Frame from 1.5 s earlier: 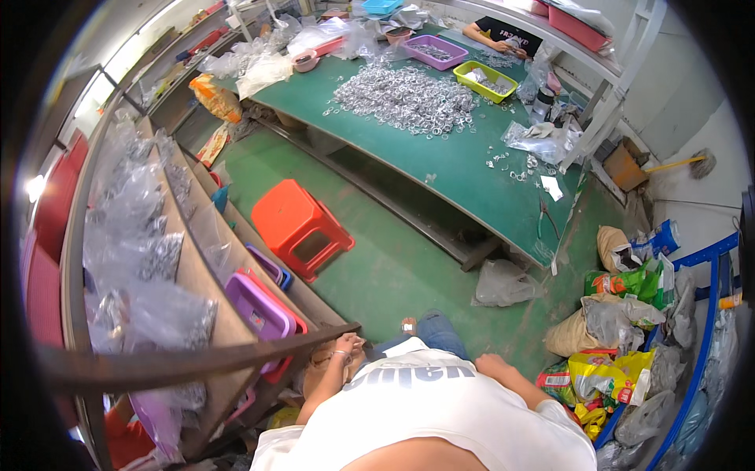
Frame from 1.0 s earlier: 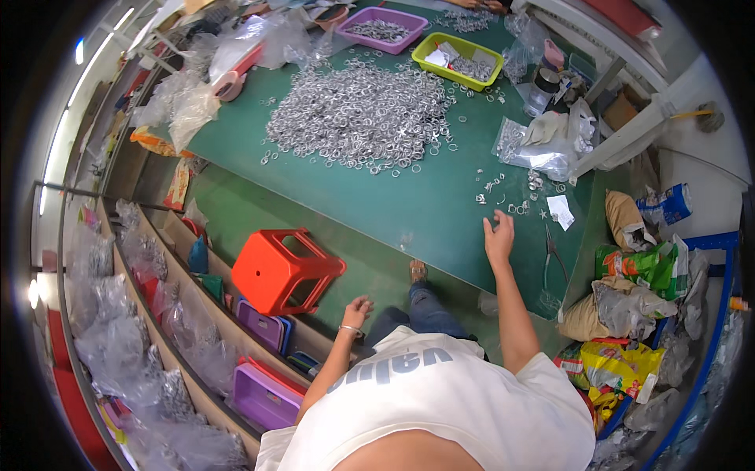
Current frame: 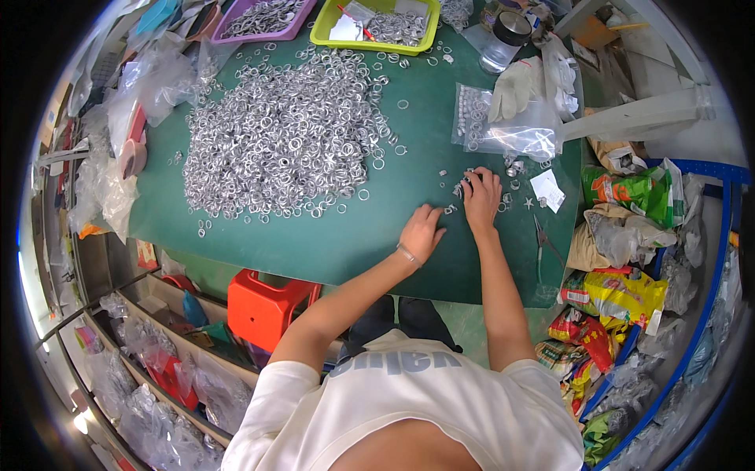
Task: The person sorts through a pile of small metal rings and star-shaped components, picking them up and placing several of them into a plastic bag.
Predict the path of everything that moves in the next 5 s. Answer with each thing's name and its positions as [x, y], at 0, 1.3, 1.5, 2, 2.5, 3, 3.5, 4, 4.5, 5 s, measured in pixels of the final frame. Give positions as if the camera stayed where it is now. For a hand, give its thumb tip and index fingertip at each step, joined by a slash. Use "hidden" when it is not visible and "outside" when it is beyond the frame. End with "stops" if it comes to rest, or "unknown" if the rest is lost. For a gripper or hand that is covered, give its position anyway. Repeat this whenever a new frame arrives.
small metal star: [329, 168] [329, 168] [329, 168] hidden hidden hidden [276, 180] [249, 173] [436, 203] [549, 202]
left hand: [442, 227]/[442, 210] [415, 226]/[421, 208] [320, 294]/[308, 286] [308, 304]/[300, 293] [293, 300]/[291, 296] [305, 291]/[299, 283] [329, 304]/[323, 292] [298, 287]/[298, 277] [274, 267]/[274, 257] [257, 277]/[256, 267]
right hand: [466, 183]/[469, 171] [455, 170]/[452, 160] [370, 165]/[364, 151] [287, 153]/[285, 131] [275, 160]/[272, 137] [294, 182]/[285, 160] [276, 185]/[268, 175] [252, 188]/[249, 183] [431, 201]/[433, 198] [543, 200]/[549, 205]

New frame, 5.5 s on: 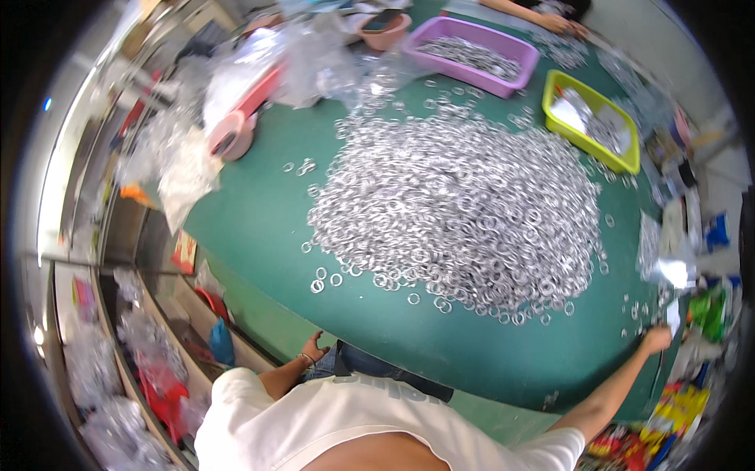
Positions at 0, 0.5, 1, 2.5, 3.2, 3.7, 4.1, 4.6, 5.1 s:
left hand: [328, 349]/[320, 331] [308, 326]/[298, 314] [325, 300]/[317, 274] [395, 314]/[416, 303] [338, 274]/[348, 262] [418, 241]/[418, 204] [409, 268]/[422, 251] [408, 297]/[425, 287] [408, 286]/[425, 275]
right hand: [661, 321]/[663, 325] [666, 323]/[669, 320] [626, 287]/[621, 280] [425, 289]/[431, 277] [448, 306]/[453, 292] [480, 286]/[487, 274] [485, 271]/[479, 238] [475, 326]/[461, 309] [474, 325]/[460, 298]

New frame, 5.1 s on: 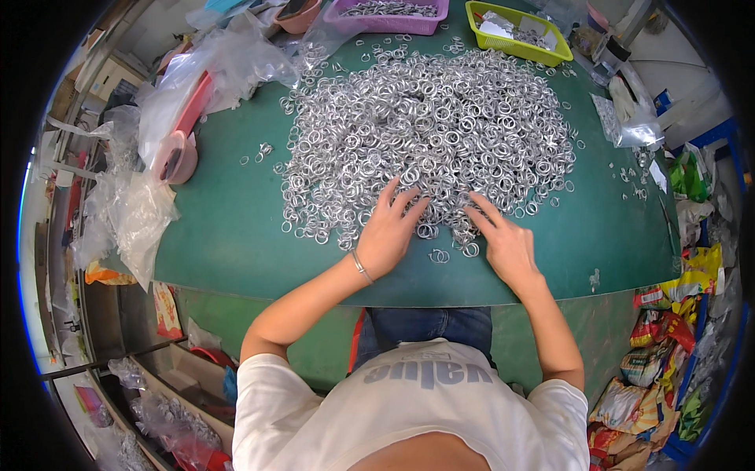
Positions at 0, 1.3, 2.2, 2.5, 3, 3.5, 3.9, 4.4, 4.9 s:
small bunch of metal rings: hidden [397, 160] [407, 213] [455, 238] [524, 198] hidden hidden hidden hidden
left hand: [413, 221]/[427, 201] [397, 167]/[394, 145] [419, 218]/[423, 192] [452, 258]/[460, 228] [237, 236]/[241, 174] [256, 210]/[232, 157] unknown
right hand: [494, 235]/[470, 211] [560, 196]/[562, 189] [509, 222]/[494, 209] [466, 218]/[442, 220] [510, 162]/[495, 160] unknown

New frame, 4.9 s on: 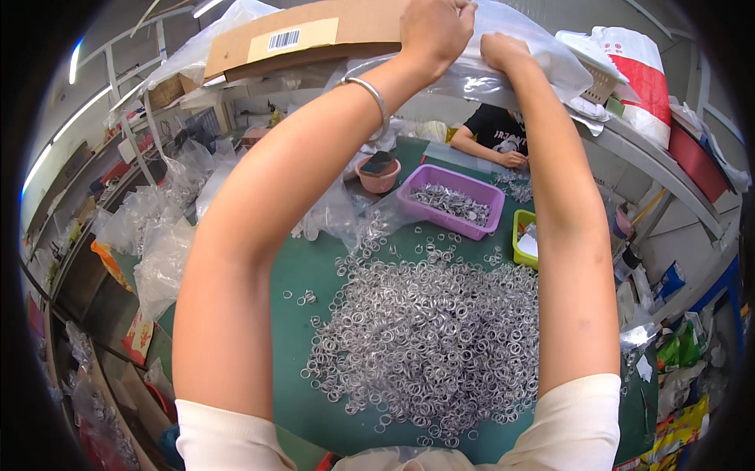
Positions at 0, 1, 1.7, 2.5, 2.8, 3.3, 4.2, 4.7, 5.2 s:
clear plastic bag: [519, 68] [567, 200] [410, 390] [338, 389] [301, 377] [240, 323] [255, 298] [267, 294] [260, 298]
pack of clear plastic bags: [478, 49] [397, 69] stops
small bunch of metal rings: hidden hidden [472, 408] hidden hidden [286, 372] [250, 311] [279, 311] [280, 321]
left hand: [474, 8]/[468, 11] [502, 225]/[437, 161] [342, 384]/[346, 372] [306, 430]/[267, 406] [249, 403]/[242, 392] [186, 334]/[177, 329] [263, 369]/[222, 358] [264, 320]/[257, 312] [266, 332]/[255, 306]
right hand: [482, 51]/[490, 48] [689, 175]/[667, 175] [494, 377]/[451, 377] [281, 391]/[291, 399] [237, 385]/[272, 391] [261, 328]/[270, 367] [253, 298]/[243, 289] [277, 312]/[269, 298] [279, 311]/[266, 309]

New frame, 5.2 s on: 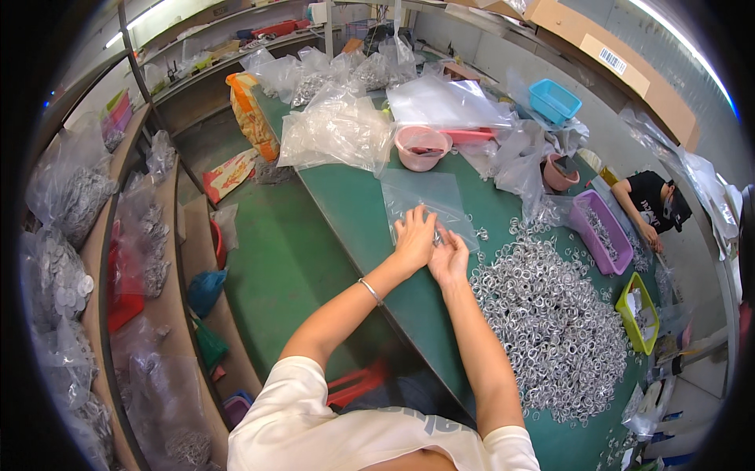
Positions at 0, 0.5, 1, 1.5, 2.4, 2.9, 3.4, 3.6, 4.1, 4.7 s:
clear plastic bag: [425, 207] [435, 211] [459, 223] [422, 234] [429, 241] stops
small bunch of metal rings: [439, 238] [442, 226] [445, 212] [433, 218] [409, 229] stops
handful of metal rings: hidden hidden hidden hidden hidden hidden [500, 362] [508, 366] [496, 403] [509, 398]
handful of metal rings: hidden hidden hidden hidden hidden [561, 411] [538, 422] [528, 409] [540, 423] [541, 446]
left hand: [426, 240]/[433, 213] [441, 232]/[445, 223] [430, 191]/[436, 183] [415, 240]/[424, 226] [481, 368]/[501, 357] [481, 324]/[496, 313] [495, 372]/[502, 367] [506, 367]/[508, 363] [504, 407]/[507, 406] [517, 404]/[514, 403]
right hand: [451, 230]/[435, 221] [454, 236]/[444, 218] [437, 211]/[455, 183] [427, 285]/[420, 273] [518, 401]/[526, 392] [553, 409]/[559, 410] [541, 418]/[544, 409] [522, 406]/[535, 404] [536, 414]/[541, 413] [542, 440]/[543, 434]

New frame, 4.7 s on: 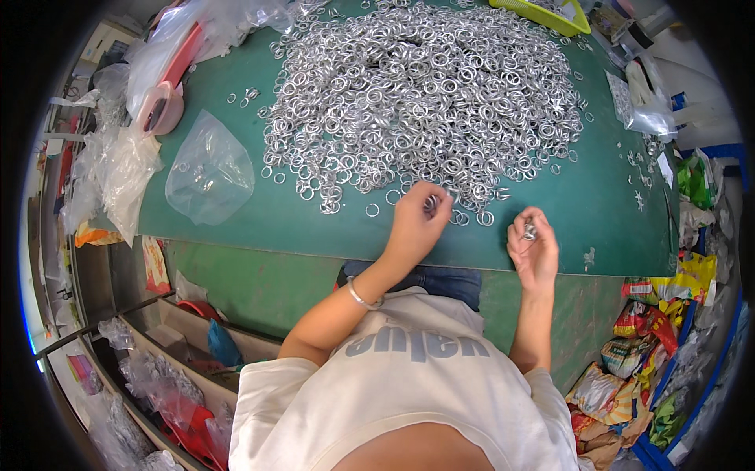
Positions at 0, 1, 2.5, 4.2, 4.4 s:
handful of metal rings: [432, 205] [436, 170] [451, 212] hidden hidden
handful of metal rings: [528, 231] [510, 199] [494, 200] hidden hidden
left hand: [449, 203]/[445, 204] [432, 163]/[437, 157] [436, 181]/[466, 183] [372, 148]/[373, 127] [355, 158]/[353, 146]
right hand: [523, 222]/[520, 214] [506, 197]/[513, 190] [512, 187]/[496, 172] [469, 176]/[463, 163] [470, 161]/[463, 145]

